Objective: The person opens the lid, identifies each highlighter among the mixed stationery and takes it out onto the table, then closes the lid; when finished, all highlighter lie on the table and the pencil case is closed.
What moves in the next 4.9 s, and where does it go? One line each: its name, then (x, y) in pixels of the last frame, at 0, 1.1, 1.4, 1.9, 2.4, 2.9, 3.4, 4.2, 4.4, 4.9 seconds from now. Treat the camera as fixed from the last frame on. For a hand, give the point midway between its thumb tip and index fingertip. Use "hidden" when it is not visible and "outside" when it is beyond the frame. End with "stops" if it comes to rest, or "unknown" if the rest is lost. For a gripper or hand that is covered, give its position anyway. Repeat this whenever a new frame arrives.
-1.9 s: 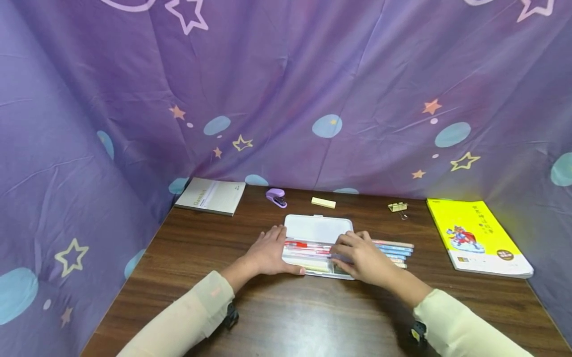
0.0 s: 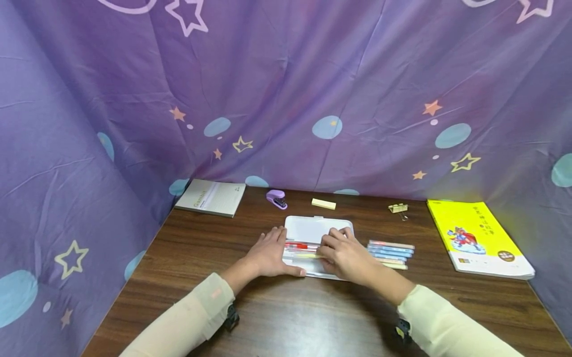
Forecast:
pale yellow highlighter: (317, 256) (369, 260) (381, 266) stops
right hand: (326, 256) (380, 261) (389, 268) (390, 270) (384, 265) (345, 256) (331, 258) (326, 254) (325, 253) (311, 253)

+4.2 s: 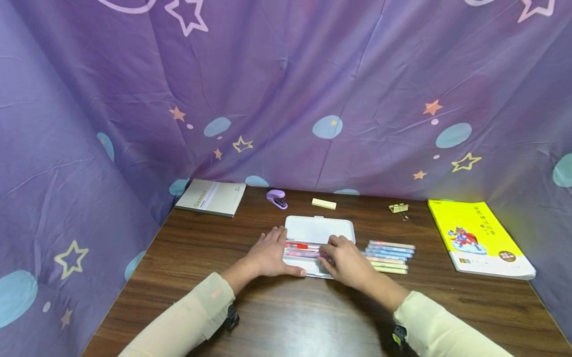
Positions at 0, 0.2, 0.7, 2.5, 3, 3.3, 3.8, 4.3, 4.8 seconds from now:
pink highlighter: (309, 255) (309, 254) hidden (345, 259) (375, 268) (382, 273) stops
right hand: (326, 254) (325, 253) (311, 253) (356, 259) (381, 268) (387, 273) (386, 274) (382, 262) (354, 222)

